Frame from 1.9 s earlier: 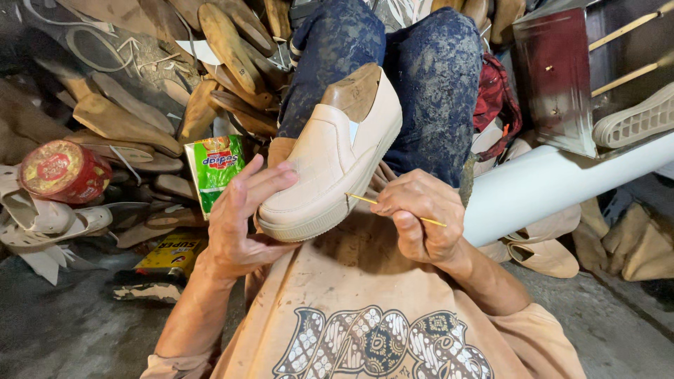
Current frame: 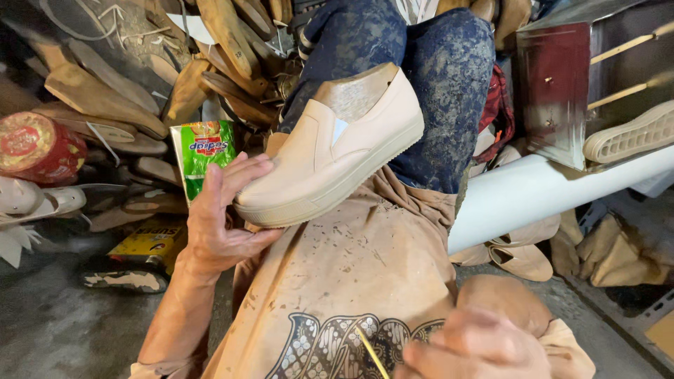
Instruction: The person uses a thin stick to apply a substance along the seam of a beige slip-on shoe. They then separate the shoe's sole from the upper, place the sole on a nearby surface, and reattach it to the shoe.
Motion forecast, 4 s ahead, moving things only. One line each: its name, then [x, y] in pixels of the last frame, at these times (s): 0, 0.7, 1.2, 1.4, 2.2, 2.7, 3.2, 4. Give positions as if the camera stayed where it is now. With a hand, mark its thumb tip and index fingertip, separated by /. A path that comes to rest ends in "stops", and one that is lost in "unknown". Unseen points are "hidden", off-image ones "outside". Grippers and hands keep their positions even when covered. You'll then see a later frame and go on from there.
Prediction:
beige slip-on shoe upper on wooden last: [332, 140] [329, 156] [335, 148] [339, 145] [348, 144] [351, 145] [350, 146] [345, 147]
beige rubber sole: [348, 183] [346, 199] [351, 193] [353, 190] [365, 182] [368, 181] [367, 181] [361, 180]
thin yellow stick: [373, 354] [366, 237] [421, 181] [433, 175] [444, 169] [458, 163] [468, 160] [476, 149]
left hand: [287, 234]/[212, 178] [299, 250]/[238, 208] [293, 245]/[228, 190] [295, 235]/[231, 184] [302, 219]/[257, 182] [305, 216]/[259, 181] [305, 210]/[261, 175] [304, 204]/[256, 163]
right hand: [459, 373]/[443, 326] [366, 255]/[345, 238] [431, 193]/[408, 183] [445, 183]/[419, 181] [447, 179]/[428, 172] [461, 173]/[441, 164] [476, 169]/[450, 163] [492, 154]/[463, 158]

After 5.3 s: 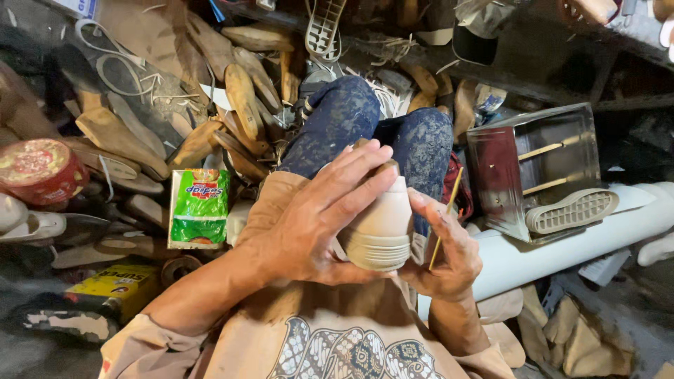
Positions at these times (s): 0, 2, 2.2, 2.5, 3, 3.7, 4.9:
beige slip-on shoe upper on wooden last: [379, 205] [324, 206] [337, 214] [352, 218] [314, 209] [290, 211] [364, 167]
beige rubber sole: [379, 254] [324, 264] [341, 270] [356, 273] [330, 248] [313, 237] [378, 189]
thin yellow stick: [445, 218] hidden [356, 333] [404, 324] [383, 266] [352, 234] [372, 243]
left hand: [390, 282]/[391, 180] [312, 296]/[260, 201] [337, 294]/[309, 201] [350, 293]/[337, 219] [307, 297]/[285, 224] [276, 295]/[243, 238] [320, 223]/[307, 178]

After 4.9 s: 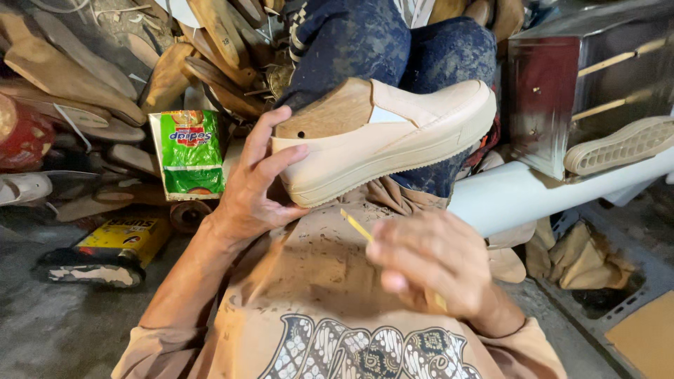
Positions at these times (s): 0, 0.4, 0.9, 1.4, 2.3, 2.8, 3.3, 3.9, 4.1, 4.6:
beige rubber sole: [398, 163] [395, 165] [393, 166] [391, 169] [394, 163] [408, 163] stops
thin yellow stick: [392, 258] [379, 204] [413, 198] [439, 191] [513, 183] [477, 169] [503, 159] [514, 161] [528, 153] [554, 133]
left hand: [323, 203]/[302, 155] [324, 205]/[305, 162] [321, 205]/[303, 162] [319, 206]/[302, 163] [336, 216]/[329, 137] [393, 188]/[426, 99] [393, 181]/[427, 106] [390, 186]/[426, 113] stops
right hand: [388, 305]/[377, 265] [385, 215]/[369, 202] [415, 209]/[407, 193] [439, 199]/[428, 186] [526, 188]/[500, 181] [492, 172]/[463, 170] [516, 162]/[488, 160] [532, 162]/[499, 164] [544, 153]/[507, 156] [570, 132]/[528, 141]

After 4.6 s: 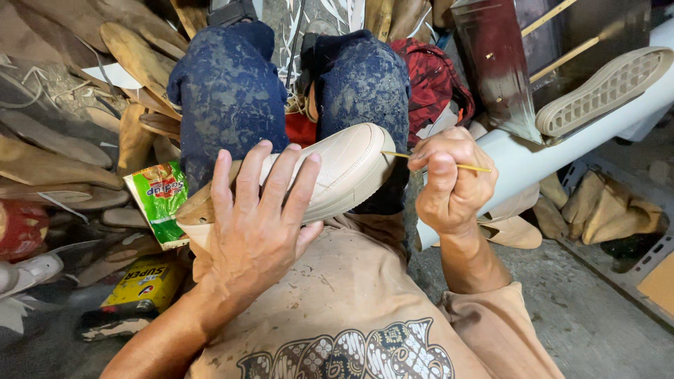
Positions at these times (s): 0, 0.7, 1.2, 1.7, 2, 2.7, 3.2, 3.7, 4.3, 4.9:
beige slip-on shoe upper on wooden last: [293, 182] [297, 178] [299, 178] [356, 221] [330, 244] [301, 276] [237, 284] [222, 252] [224, 218] [252, 262]
beige rubber sole: [324, 210] [333, 202] [339, 198] outside outside outside outside outside [228, 335] outside
thin yellow stick: [436, 162] [447, 143] [444, 115] [461, 191] [394, 264] [371, 274] outside outside outside outside
left hand: [314, 230]/[314, 164] [311, 235]/[313, 166] [310, 234]/[313, 164] [325, 270]/[332, 229] [327, 300]/[311, 255] [310, 335]/[247, 323] [234, 375]/[197, 324] [205, 338]/[151, 312] [203, 319]/[153, 250] [234, 272]/[237, 256]
right hand: [443, 164]/[420, 169] [454, 139]/[427, 153] [455, 109]/[427, 126] [433, 280]/[447, 186] [376, 344]/[387, 271] [348, 312]/[358, 269] [363, 378]/[356, 348] outside [292, 223]/[297, 164] [302, 273]/[296, 207]

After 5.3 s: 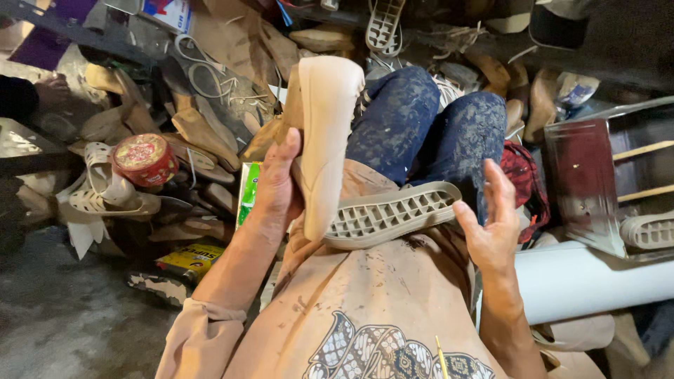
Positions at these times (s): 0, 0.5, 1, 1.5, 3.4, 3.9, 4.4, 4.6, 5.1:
beige slip-on shoe upper on wooden last: [321, 142] [375, 155] [314, 144] [298, 136] [496, 191] hidden hidden hidden hidden
beige rubber sole: [390, 215] [390, 215] [385, 217] [387, 214] [437, 229] [313, 140] [296, 82] [408, 42] outside
left hand: [297, 137]/[310, 138] [306, 143]/[352, 128] [277, 117]/[320, 122] [260, 127]/[288, 114] [352, 235]/[374, 209] [342, 177]/[320, 102] [319, 139]/[283, 80] [404, 97]/[357, 25] [560, 166]/[562, 106]
right hand: [451, 212]/[479, 170] [375, 246]/[393, 182] [461, 211]/[439, 193] [486, 209]/[468, 189] [516, 253]/[506, 202] unknown

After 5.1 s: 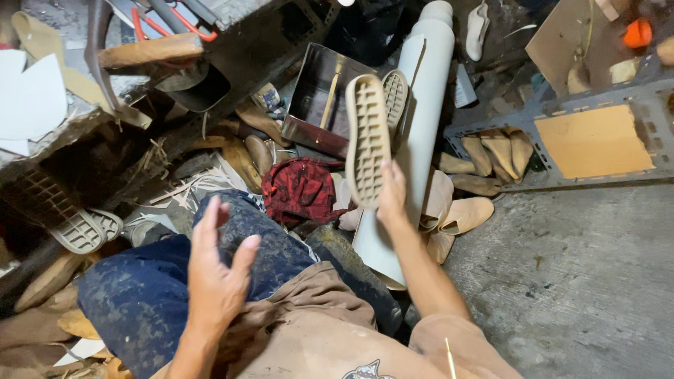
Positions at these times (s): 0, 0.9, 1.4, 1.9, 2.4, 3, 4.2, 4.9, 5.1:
beige rubber sole: [368, 142] [295, 268] [204, 268] [207, 270] [216, 262] [207, 270] [366, 93] [365, 95] [353, 91]
left hand: [250, 244]/[211, 204] [284, 293]/[298, 261] [191, 298]/[218, 271] [197, 301]/[221, 273] [209, 286]/[225, 260] [199, 295]/[218, 268] [176, 261]/[185, 236] [169, 261]/[171, 240] [145, 280]/[142, 258]
right hand: [382, 166]/[376, 160] [328, 175]/[320, 144] [382, 123]/[411, 111] [380, 125]/[410, 115] [377, 122]/[408, 112] [376, 122]/[402, 118] [349, 107]/[362, 99] [349, 110]/[369, 99] [334, 125]/[348, 106]

